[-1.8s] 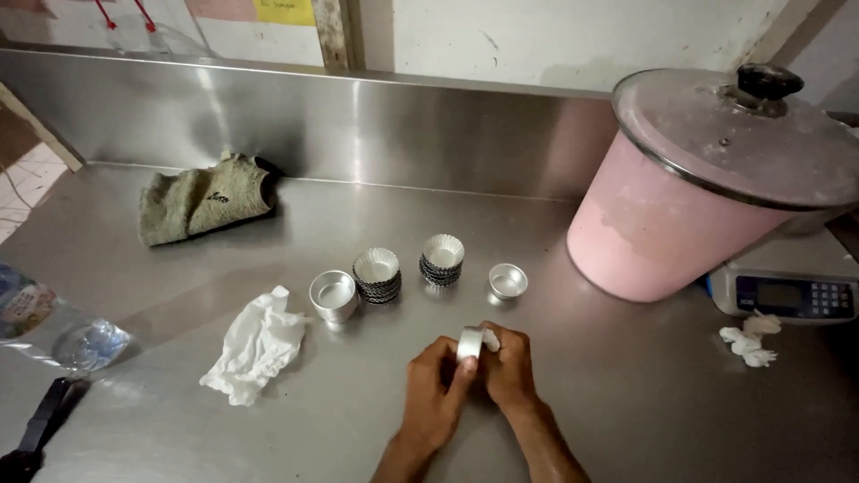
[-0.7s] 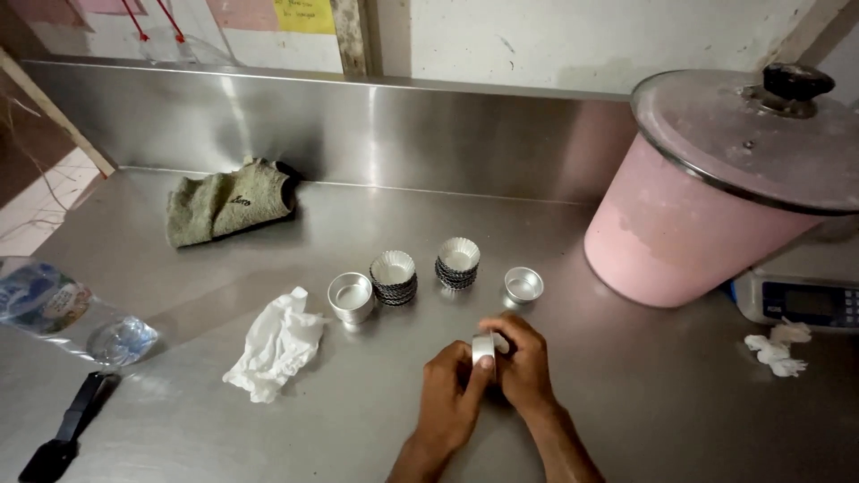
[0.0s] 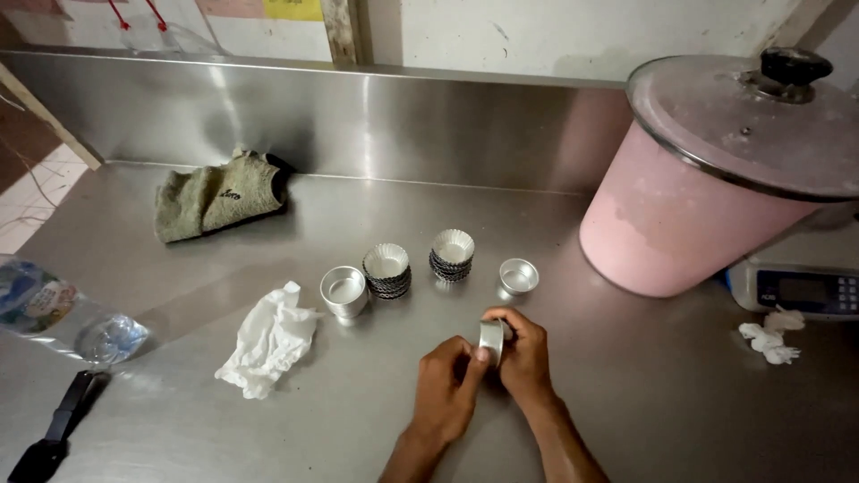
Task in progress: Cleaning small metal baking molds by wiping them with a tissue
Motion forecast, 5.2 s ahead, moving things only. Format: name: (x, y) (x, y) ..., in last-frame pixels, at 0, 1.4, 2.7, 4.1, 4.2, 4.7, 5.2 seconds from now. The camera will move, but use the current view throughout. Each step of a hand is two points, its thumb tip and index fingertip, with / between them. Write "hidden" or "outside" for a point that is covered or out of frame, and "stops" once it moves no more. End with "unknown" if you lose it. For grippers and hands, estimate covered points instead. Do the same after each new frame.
small smooth metal baking mold: (491, 341) (485, 340) (469, 335) (464, 335) (464, 335) (459, 331) (466, 338)
small white wiping tissue: (507, 330) (503, 331) (491, 329) hidden hidden (479, 326) (479, 326)
left hand: (486, 348)/(478, 372) (490, 354)/(480, 369) (474, 342)/(467, 333) (453, 333)/(471, 350) (452, 334)/(469, 353) (457, 338)/(474, 333) (467, 340)/(470, 346)
right hand: (486, 335)/(481, 325) (483, 332)/(495, 350) (480, 331)/(485, 324) (469, 334)/(473, 341) (471, 333)/(475, 341) (477, 325)/(486, 353) (473, 323)/(490, 350)

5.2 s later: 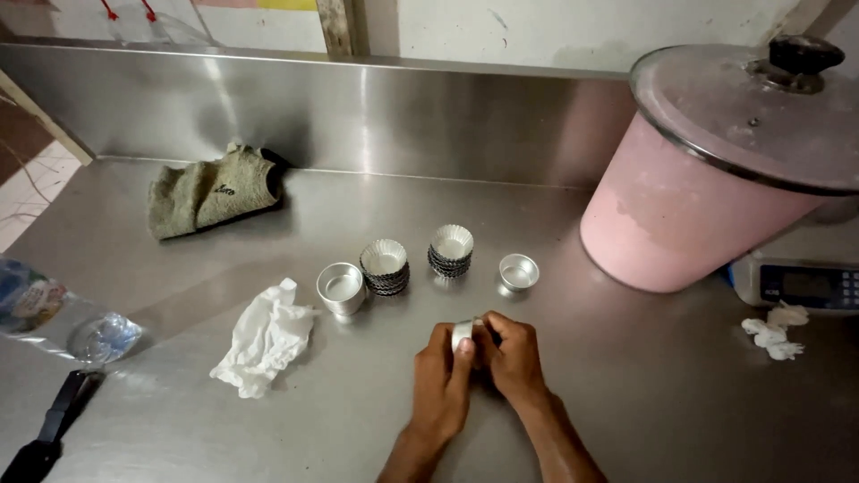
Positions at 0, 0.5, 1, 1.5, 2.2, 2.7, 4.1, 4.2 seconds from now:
small smooth metal baking mold: (464, 335) (479, 334) (480, 344) (468, 360) (451, 369) (448, 374) (465, 380) (463, 380)
small white wiping tissue: (478, 323) hidden hidden hidden (467, 367) (470, 378) (485, 370) (484, 370)
left hand: (466, 338)/(469, 344) (475, 341)/(463, 364) (460, 340)/(454, 360) (457, 341)/(457, 346) (447, 345)/(446, 352) (432, 337)/(453, 359) (452, 343)/(451, 370) (448, 345)/(454, 367)
right hand: (472, 320)/(489, 347) (471, 330)/(467, 309) (470, 340)/(467, 328) (462, 355)/(468, 361) (451, 357)/(459, 372) (457, 379)/(468, 377) (465, 371)/(466, 378) (464, 366)/(471, 385)

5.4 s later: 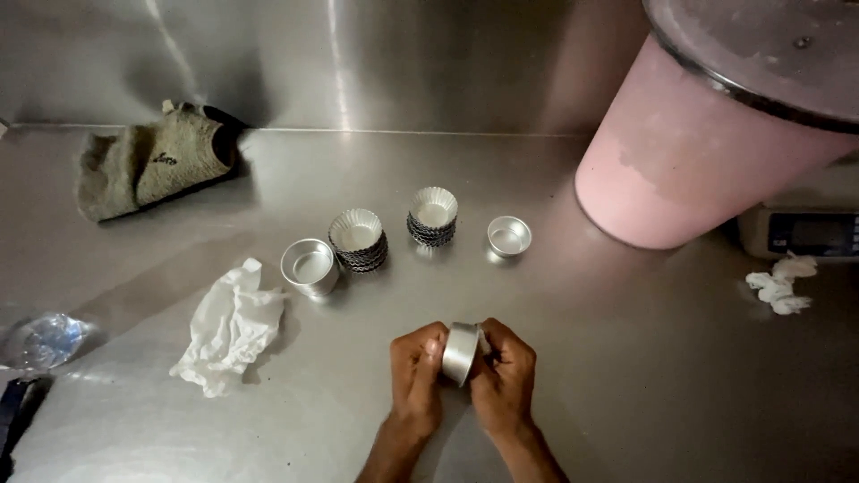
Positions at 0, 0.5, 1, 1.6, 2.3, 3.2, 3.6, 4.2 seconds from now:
small smooth metal baking mold: (460, 353) (475, 348) (456, 335) (470, 337) (459, 343) (460, 354) (462, 353) (461, 361)
left hand: (436, 342)/(445, 372) (456, 340)/(444, 372) (447, 332)/(461, 316) (452, 331)/(461, 326) (441, 334)/(445, 354) (438, 334)/(446, 357) (437, 345)/(457, 338) (445, 346)/(454, 346)
right hand: (461, 339)/(480, 365) (465, 341)/(482, 322) (463, 333)/(484, 353) (474, 332)/(482, 329) (474, 323)/(473, 335) (471, 343)/(466, 337) (462, 337)/(473, 357) (455, 345)/(459, 349)

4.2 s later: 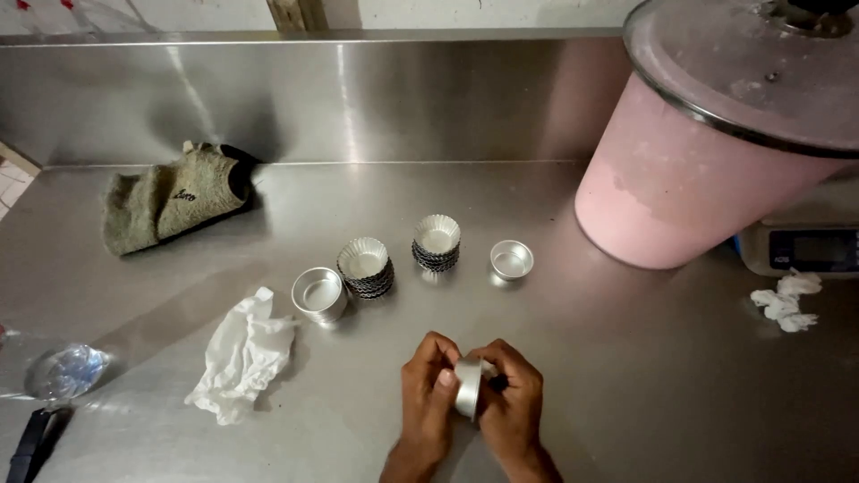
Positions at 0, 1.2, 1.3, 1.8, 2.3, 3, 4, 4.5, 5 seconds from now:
small smooth metal baking mold: (467, 386) (483, 373) (480, 365) (450, 364) (469, 377) (454, 367) (455, 352) (468, 345) (459, 349)
small white wiping tissue: (489, 370) (506, 358) (505, 364) (480, 366) (492, 354) (491, 359) (477, 359) (472, 357) (467, 355)
left hand: (450, 372)/(459, 371) (463, 370)/(454, 393) (457, 368)/(457, 390) (443, 380)/(465, 347) (460, 373)/(467, 336) (434, 346)/(449, 365) (437, 342)/(452, 327) (460, 353)/(461, 323) (433, 336)/(461, 325)
right hand: (462, 371)/(466, 374) (481, 366)/(482, 356) (481, 359)/(487, 359) (470, 366)/(469, 381) (469, 360)/(466, 362) (467, 353)/(480, 341) (468, 360)/(473, 351) (479, 354)/(480, 347) (456, 363)/(476, 370)

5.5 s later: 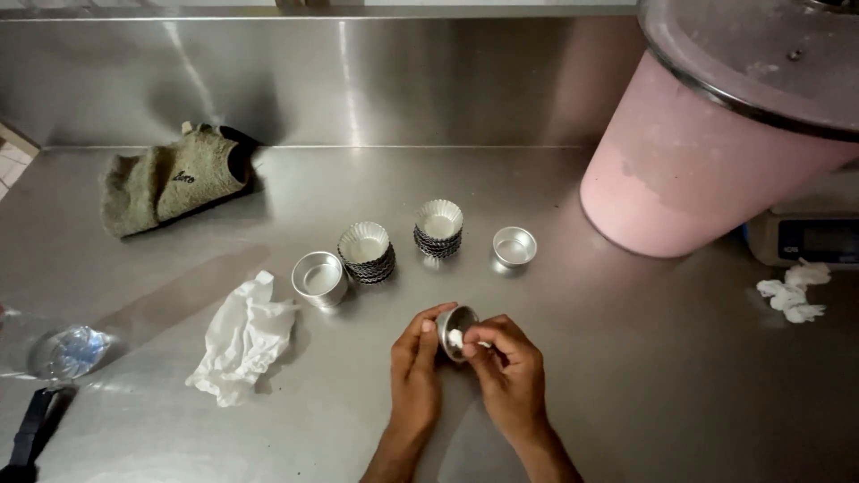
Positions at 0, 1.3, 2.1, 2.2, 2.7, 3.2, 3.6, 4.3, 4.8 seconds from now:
small smooth metal baking mold: (458, 333) (466, 378) (457, 364) (455, 361) (460, 374) (464, 368) (463, 373) (463, 405) (455, 429)
small white wiping tissue: (460, 338) (476, 363) (479, 348) (466, 345) (470, 363) (483, 356) (479, 360) (475, 382) (468, 403)
left hand: (431, 321)/(456, 311) (452, 337)/(470, 367) (436, 331)/(465, 349) (434, 331)/(466, 342) (450, 337)/(463, 367) (448, 344)/(441, 366) (447, 353)/(444, 375) (440, 390)/(432, 420) (433, 423)/(447, 429)
right hand: (465, 344)/(464, 345) (456, 373)/(469, 322) (463, 355)/(463, 339) (464, 354)/(463, 329) (467, 360)/(464, 334) (473, 350)/(460, 340) (473, 362)/(465, 351) (457, 388)/(462, 387) (461, 408)/(452, 408)

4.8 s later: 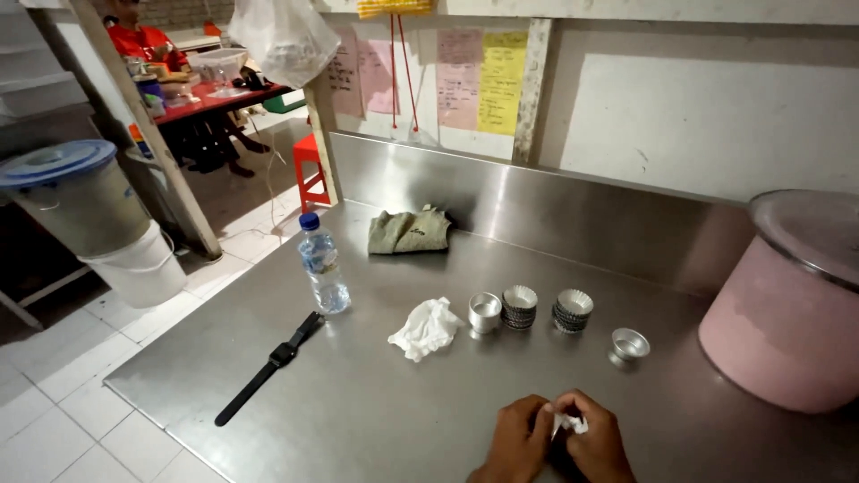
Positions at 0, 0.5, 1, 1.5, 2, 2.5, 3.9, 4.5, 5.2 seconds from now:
small smooth metal baking mold: (558, 429) (554, 419) (553, 403) (551, 408) (551, 409) (550, 417) (547, 396) (543, 397) (539, 395)
small white wiping tissue: (570, 423) (582, 424) (575, 414) (572, 417) (576, 418) (573, 431) (558, 395) (579, 384) (562, 393)
left hand: (549, 406)/(555, 421) (455, 383)/(455, 374) (294, 358)/(282, 347) (298, 353)/(282, 351) (312, 340)/(272, 332) (553, 404)/(554, 408) (545, 388)/(552, 387) (535, 387)/(543, 391) (533, 388)/(546, 390)
right hand: (563, 427)/(558, 419) (568, 430)/(561, 420) (555, 407)/(548, 394) (556, 413)/(547, 405) (555, 417)/(549, 412) (565, 435)/(544, 422) (556, 405)/(562, 395) (591, 399)/(582, 398) (573, 398)/(569, 396)

